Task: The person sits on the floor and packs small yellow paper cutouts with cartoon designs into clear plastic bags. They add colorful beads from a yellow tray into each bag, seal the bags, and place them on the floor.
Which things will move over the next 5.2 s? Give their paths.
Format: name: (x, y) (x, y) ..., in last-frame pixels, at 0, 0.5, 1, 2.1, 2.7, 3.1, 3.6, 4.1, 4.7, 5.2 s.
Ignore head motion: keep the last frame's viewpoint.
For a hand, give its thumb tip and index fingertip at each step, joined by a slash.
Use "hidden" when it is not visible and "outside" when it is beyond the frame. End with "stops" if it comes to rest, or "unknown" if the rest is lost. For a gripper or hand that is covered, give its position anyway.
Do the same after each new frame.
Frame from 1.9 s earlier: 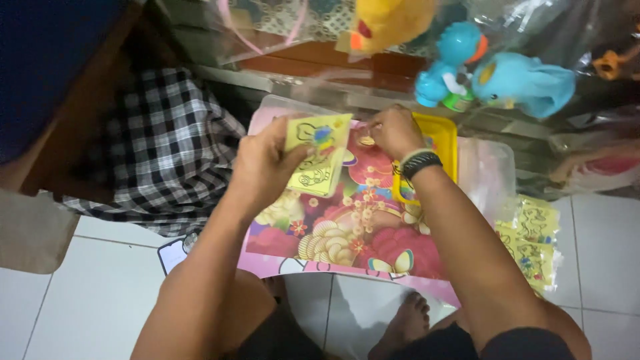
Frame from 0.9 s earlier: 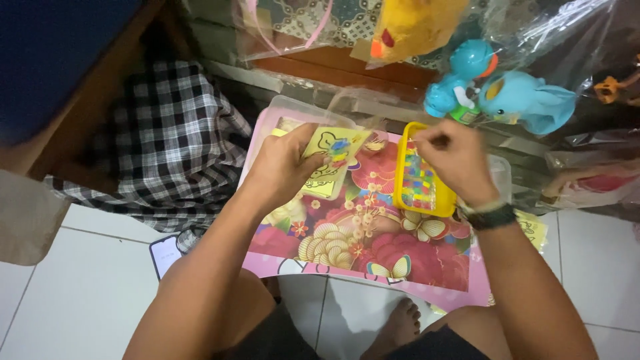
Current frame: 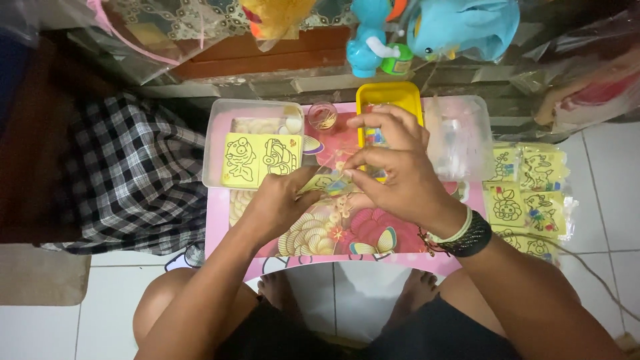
bagged yellow fish card with beads: (328, 184) (318, 184) (327, 193) (324, 192) (316, 185) (317, 178) (323, 180) (351, 161) (590, 226) (540, 214)
left hand: (316, 198)/(318, 175) (314, 194)/(310, 185) (322, 199)/(323, 160) (318, 183)/(326, 162) (308, 172)/(310, 145) (304, 173)/(310, 152) (301, 174)/(306, 168) (309, 166)/(312, 158) (248, 149)/(255, 139) (213, 150)/(219, 141)
right hand: (351, 178)/(350, 173) (352, 189)/(342, 157) (350, 185)/(351, 183) (358, 144)/(348, 159) (337, 173)/(330, 149) (346, 168)/(341, 150) (349, 158)/(348, 157) (382, 142)/(387, 142) (608, 225)/(611, 224) (554, 212)/(552, 209)

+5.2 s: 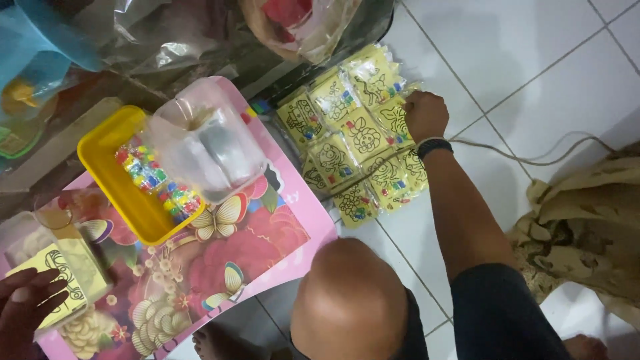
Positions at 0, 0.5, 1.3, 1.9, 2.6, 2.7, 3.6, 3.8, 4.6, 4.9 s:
bagged yellow fish card with beads: (397, 120) (379, 122) stops
clear plastic bag: hidden hidden (236, 139) (201, 127) (8, 350) (11, 339) (52, 329) (58, 331) outside outside
left hand: (24, 291)/(31, 274) (56, 286)/(61, 269) (52, 331)/(61, 304) outside (37, 359)/(43, 340) (40, 347)/(50, 328) (69, 334)/(65, 315) (69, 348)/(75, 320) outside outside
right hand: (411, 107)/(409, 105) (401, 87)/(407, 84) (235, 144)/(239, 139) (193, 113)/(198, 105) (6, 338)/outside (4, 336)/outside (25, 313)/(10, 311) (28, 318)/outside (12, 298)/(4, 289) (52, 280)/(38, 260)

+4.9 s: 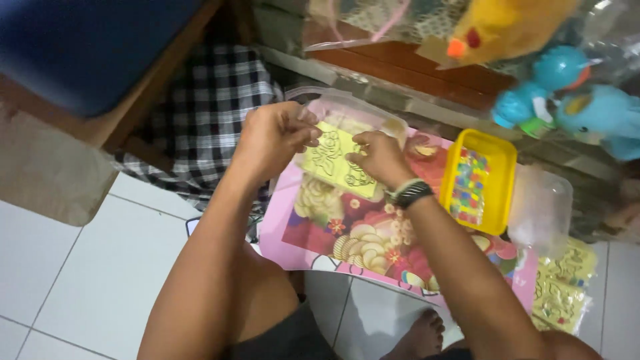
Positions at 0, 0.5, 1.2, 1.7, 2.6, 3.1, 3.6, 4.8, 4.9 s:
clear plastic bag: (318, 118) (307, 108) (307, 106) (313, 112) (321, 115) (344, 131) (405, 205) (419, 215) (419, 216)
yellow car card: (360, 172) (360, 172) (360, 172) (360, 172) (354, 165) (416, 173) (448, 184) (411, 217) (413, 218)
left hand: (318, 138)/(317, 130) (302, 132)/(307, 121) (301, 133)/(304, 123) (304, 138)/(310, 125) (306, 141)/(315, 129) (336, 155)/(339, 145) (406, 221)/(403, 214) (403, 225)/(405, 218) (406, 227)/(405, 221)
right hand: (350, 159)/(356, 142) (328, 169)/(347, 137) (345, 167)/(345, 137) (355, 190)/(347, 160) (351, 182)/(353, 154) (443, 176)/(445, 178) (490, 193)/(495, 206) (456, 217)/(449, 225) (458, 213)/(450, 216)

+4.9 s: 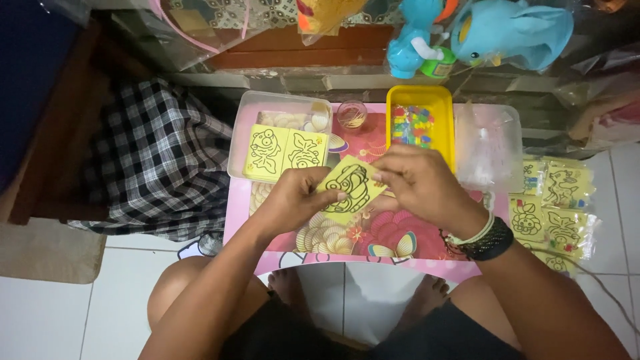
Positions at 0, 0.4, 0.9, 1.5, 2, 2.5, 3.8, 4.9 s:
clear plastic bag: (348, 187) (342, 188) (349, 193) (330, 171) (326, 167) (321, 165) (355, 196) (351, 190)
yellow car card: (350, 189) (338, 197) (345, 204) (326, 184) (322, 181) (318, 179) (353, 207) (346, 202)
strip of colorful beads: hidden hidden hidden hidden hidden (401, 117) (368, 177) (356, 199)
left hand: (342, 202)/(341, 196) (339, 201)/(338, 194) (340, 210)/(341, 193) (324, 187)/(320, 177) (317, 184)/(315, 172) (312, 184)/(311, 170) (344, 213)/(346, 191) (345, 207)/(343, 200)
right hand: (380, 173)/(372, 178) (358, 183)/(357, 177) (370, 183)/(370, 178) (414, 133)/(410, 123) (396, 140)/(395, 119) (406, 130)/(407, 122) (381, 179)/(376, 174) (368, 175)/(370, 185)

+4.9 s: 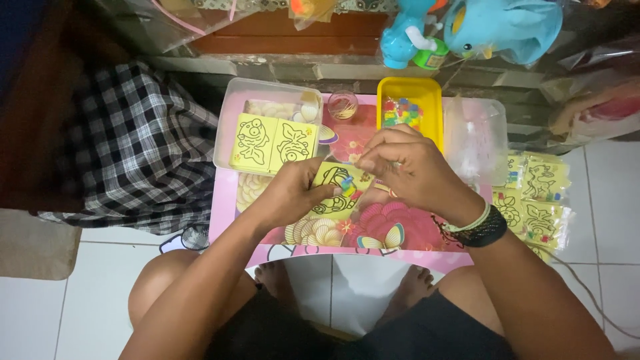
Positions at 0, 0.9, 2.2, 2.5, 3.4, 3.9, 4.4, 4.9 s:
clear plastic bag: (343, 178) (271, 120) (329, 152) (342, 165) (334, 171) (334, 165) (337, 165) (330, 164)
yellow car card: (338, 190) (272, 139) (325, 165) (338, 177) (331, 183) (331, 180) (333, 180) (327, 172)
strip of colorful beads: (348, 187) (276, 161) hidden hidden (330, 200) stops
left hand: (337, 195)/(334, 188) (273, 143)/(264, 135) (308, 174)/(309, 158) (323, 185)/(324, 172) (332, 192)/(321, 187) (328, 184)/(326, 179) (327, 184)/(330, 178) (328, 179)/(332, 154)
right hand: (360, 162)/(362, 173) (337, 105)/(343, 107) (390, 131)/(396, 121) (372, 153)/(371, 146) (348, 163)/(347, 161) (364, 171)/(359, 142) (360, 170)/(361, 160) (360, 169)/(360, 166)

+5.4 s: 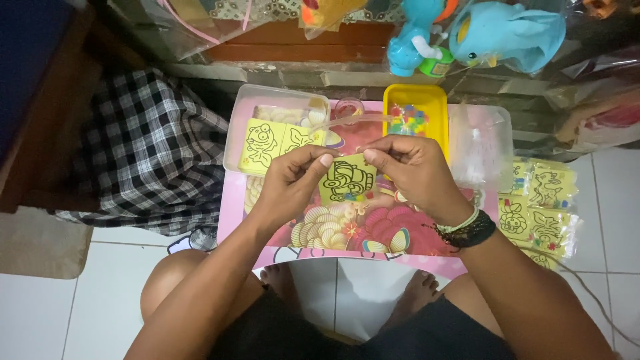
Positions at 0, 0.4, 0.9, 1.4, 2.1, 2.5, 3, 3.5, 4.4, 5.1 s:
clear plastic bag: (348, 163) (348, 158) (345, 162) (340, 165) (337, 172) (341, 171) (430, 164) (585, 211) (557, 220) hidden
yellow car card: (347, 178) (347, 175) (343, 176) (339, 177) (337, 172) (341, 171) (430, 164) (585, 211) (557, 220) hidden
strip of colorful beads: (347, 197) (347, 196) (346, 199) (343, 197) (339, 188) (349, 196) (445, 197) (582, 236) hidden hidden
left hand: (328, 158)/(340, 154) (325, 158)/(311, 107) (329, 164)/(339, 146) (326, 164)/(336, 144) (320, 162)/(319, 163) (317, 157)/(318, 160) (353, 154)/(355, 154) (310, 139)/(310, 139) (321, 150)/(320, 153) (358, 180)/(362, 174)
right hand: (368, 159)/(362, 153) (381, 144)/(367, 153) (374, 143)/(371, 128) (362, 161)/(360, 141) (362, 159)/(363, 156) (367, 154)/(369, 152) (467, 150)/(469, 153) (615, 207)/(619, 208) (523, 196)/(539, 196) (476, 140)/(475, 141)

